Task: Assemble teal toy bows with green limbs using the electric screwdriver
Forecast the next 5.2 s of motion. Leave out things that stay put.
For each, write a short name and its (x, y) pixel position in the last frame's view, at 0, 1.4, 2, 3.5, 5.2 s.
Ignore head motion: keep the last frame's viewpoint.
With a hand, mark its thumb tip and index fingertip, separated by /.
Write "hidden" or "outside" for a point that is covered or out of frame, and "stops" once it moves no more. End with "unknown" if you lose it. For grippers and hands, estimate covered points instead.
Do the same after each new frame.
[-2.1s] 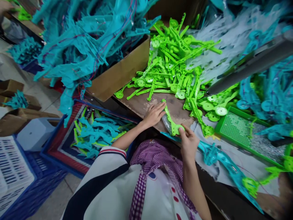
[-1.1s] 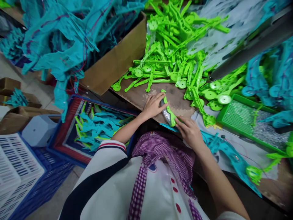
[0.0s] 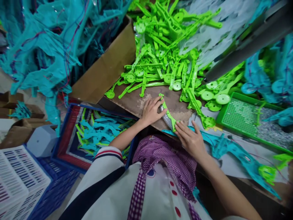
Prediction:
grey electric screwdriver: (247, 49) (247, 49) (247, 49) outside (178, 73)
green bow limb with clear blade: (168, 115) (170, 120) (171, 125) (174, 122) (171, 124)
left hand: (166, 110)/(165, 101) (162, 103)/(160, 100) (164, 109)/(163, 104) (163, 109)/(161, 103) (165, 111)/(164, 104)
right hand: (177, 133)/(172, 126) (177, 139)/(174, 132) (177, 138)/(175, 132) outside/(287, 75) (168, 80)/(163, 80)

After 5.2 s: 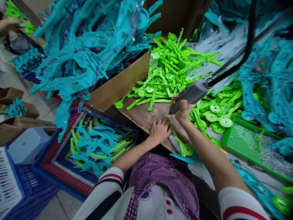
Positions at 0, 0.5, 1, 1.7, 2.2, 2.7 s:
grey electric screwdriver: (190, 95) hidden hidden outside outside outside
green bow limb with clear blade: (179, 141) (180, 140) (179, 139) (186, 140) stops
left hand: (172, 127)/(171, 120) (171, 127)/(170, 121) (170, 126)/(169, 119) (165, 124)/(161, 116) (165, 125)/(161, 117) (204, 120)/(200, 112)

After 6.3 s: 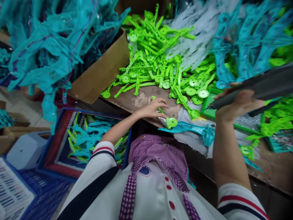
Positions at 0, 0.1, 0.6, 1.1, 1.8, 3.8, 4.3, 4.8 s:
grey electric screwdriver: (259, 87) (279, 91) (272, 80) (270, 80) (278, 81) hidden (225, 93) (270, 46)
green bow limb with clear blade: (165, 116) (166, 118) (166, 109) (167, 109) (167, 109) (160, 109) (157, 105) (154, 101)
teal toy bow body: (207, 133) (207, 133) (207, 133) (207, 133) (207, 133) (207, 133) (200, 128) (193, 122)
left hand: (166, 118)/(169, 110) (173, 120)/(174, 117) (172, 115)/(173, 114) (172, 115)/(173, 114) (174, 114)/(174, 114) (170, 112)/(169, 112) unknown
right hand: (257, 83)/(234, 88) (280, 86)/(256, 89) (264, 84)/(241, 85) (259, 84)/(239, 86) (273, 85)/(250, 85) unknown

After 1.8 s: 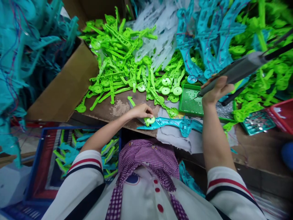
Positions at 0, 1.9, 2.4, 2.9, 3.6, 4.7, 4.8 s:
grey electric screwdriver: (234, 71) hidden (174, 99) (187, 52) stops
green bow limb with clear blade: (142, 115) (138, 115) (132, 113) (123, 111) (132, 112) stops
teal toy bow body: (185, 126) (185, 126) (176, 126) (165, 125) (191, 143) stops
green bow limb: (227, 128) (227, 128) (227, 128) (227, 128) (221, 132) (228, 142) (228, 142)

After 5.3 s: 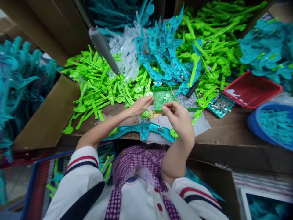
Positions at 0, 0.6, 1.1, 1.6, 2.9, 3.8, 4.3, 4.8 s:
teal toy bow body: (144, 130) (144, 128) (152, 130) stops
green bow limb: (193, 121) (188, 124) (198, 115) (187, 127) (188, 127) (188, 129) (188, 126) (186, 132)
left hand: (154, 101)/(152, 107) (143, 138)/(143, 125) (194, 134)/(197, 119) (191, 134)/(191, 123) (184, 133)/(183, 134) (195, 120)/(191, 115) (190, 133)/(195, 121) (189, 127)/(191, 126)
right hand: (165, 111)/(165, 112) (172, 135)/(174, 136) (192, 121)/(197, 122) (189, 127)/(191, 125) (186, 133)/(185, 133) (200, 121)/(199, 121) (198, 122)/(196, 124) (196, 122)/(195, 124)

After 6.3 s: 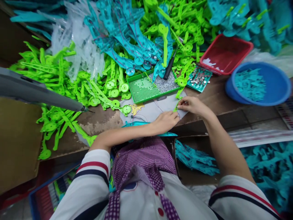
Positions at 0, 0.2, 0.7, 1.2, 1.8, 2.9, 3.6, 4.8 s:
green bow limb: (175, 110) (170, 117) (176, 108) (173, 112) (169, 116) stops
left hand: (176, 120)/(176, 121) (174, 109)/(173, 113) (180, 116)/(180, 119) (172, 117)/(175, 113) (167, 114)/(169, 116) (169, 117)/(168, 120) (169, 116)/(167, 119) (169, 117)/(169, 117)

